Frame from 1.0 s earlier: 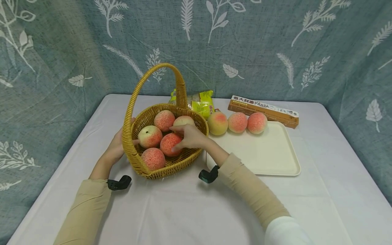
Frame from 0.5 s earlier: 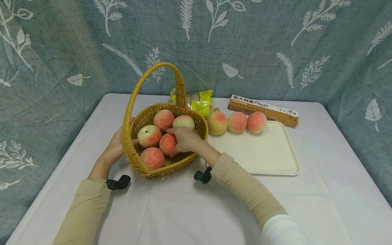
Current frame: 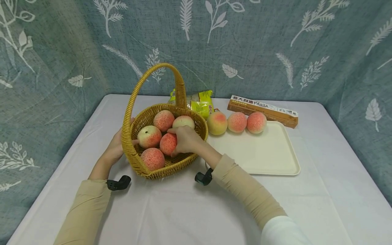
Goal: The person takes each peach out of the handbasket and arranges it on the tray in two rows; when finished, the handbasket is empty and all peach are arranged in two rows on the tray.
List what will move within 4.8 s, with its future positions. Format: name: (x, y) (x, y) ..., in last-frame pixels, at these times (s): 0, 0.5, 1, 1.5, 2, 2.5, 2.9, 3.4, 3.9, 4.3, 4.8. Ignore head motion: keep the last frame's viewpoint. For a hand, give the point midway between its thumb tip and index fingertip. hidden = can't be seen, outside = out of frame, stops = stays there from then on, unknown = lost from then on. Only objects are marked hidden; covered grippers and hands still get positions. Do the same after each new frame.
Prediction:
deep red peach: (170, 144) (175, 135) (188, 128) (204, 120) (223, 114) (256, 113) (276, 113) (282, 117) (279, 124) stops
right hand: (162, 142) (168, 134) (181, 126) (196, 117) (215, 112) (246, 111) (265, 110) (272, 115) (271, 121) (268, 121) (266, 121)

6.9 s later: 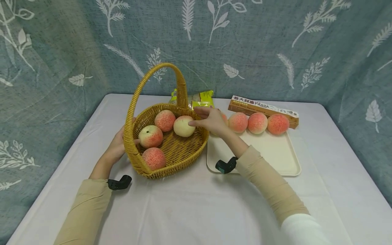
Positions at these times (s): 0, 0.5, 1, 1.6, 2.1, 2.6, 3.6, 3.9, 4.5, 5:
pale yellow and pink peach: (184, 126) (184, 126) (181, 130) (179, 133) (179, 125) (195, 117) (225, 128) (225, 133) (221, 141) (220, 141)
right hand: (185, 116) (179, 124) (174, 127) (171, 130) (172, 122) (189, 115) (218, 126) (218, 130) (213, 138) (212, 137)

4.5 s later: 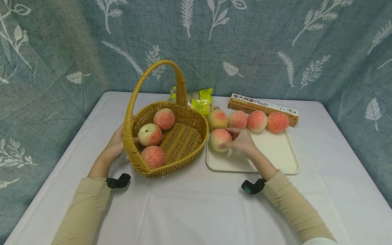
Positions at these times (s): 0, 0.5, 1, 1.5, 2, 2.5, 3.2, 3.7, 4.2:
right hand: (213, 136) (212, 136) (211, 136) (212, 137) (215, 123) (196, 123) (160, 143) (146, 154) (143, 157)

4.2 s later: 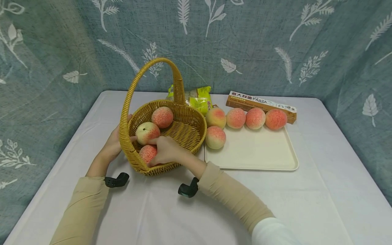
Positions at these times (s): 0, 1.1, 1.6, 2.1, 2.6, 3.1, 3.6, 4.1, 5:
speckled pink peach: (149, 156) (150, 152) (158, 146) (170, 141) (190, 133) (213, 125) (236, 122) (241, 131) (238, 137)
right hand: (141, 152) (143, 150) (151, 143) (163, 138) (182, 130) (205, 122) (228, 119) (233, 129) (231, 133)

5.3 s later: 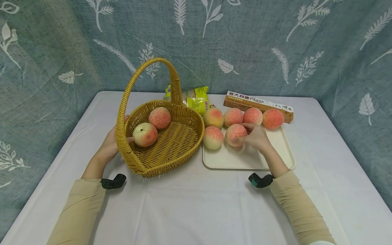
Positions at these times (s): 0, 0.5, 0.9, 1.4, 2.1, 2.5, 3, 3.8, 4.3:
right hand: (229, 132) (228, 130) (229, 128) (226, 121) (205, 115) (183, 115) (161, 116) (143, 117) (138, 122)

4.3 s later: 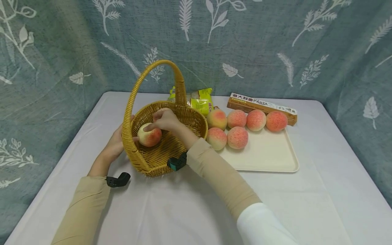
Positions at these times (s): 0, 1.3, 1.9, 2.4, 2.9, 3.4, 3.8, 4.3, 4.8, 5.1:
yellow-red peach with stem: (149, 135) (152, 139) (162, 145) (169, 147) (174, 136) (194, 118) (221, 111) (252, 116) (265, 126) (266, 129)
right hand: (143, 122) (142, 138) (149, 141) (159, 144) (164, 132) (185, 115) (213, 109) (244, 113) (255, 121) (257, 125)

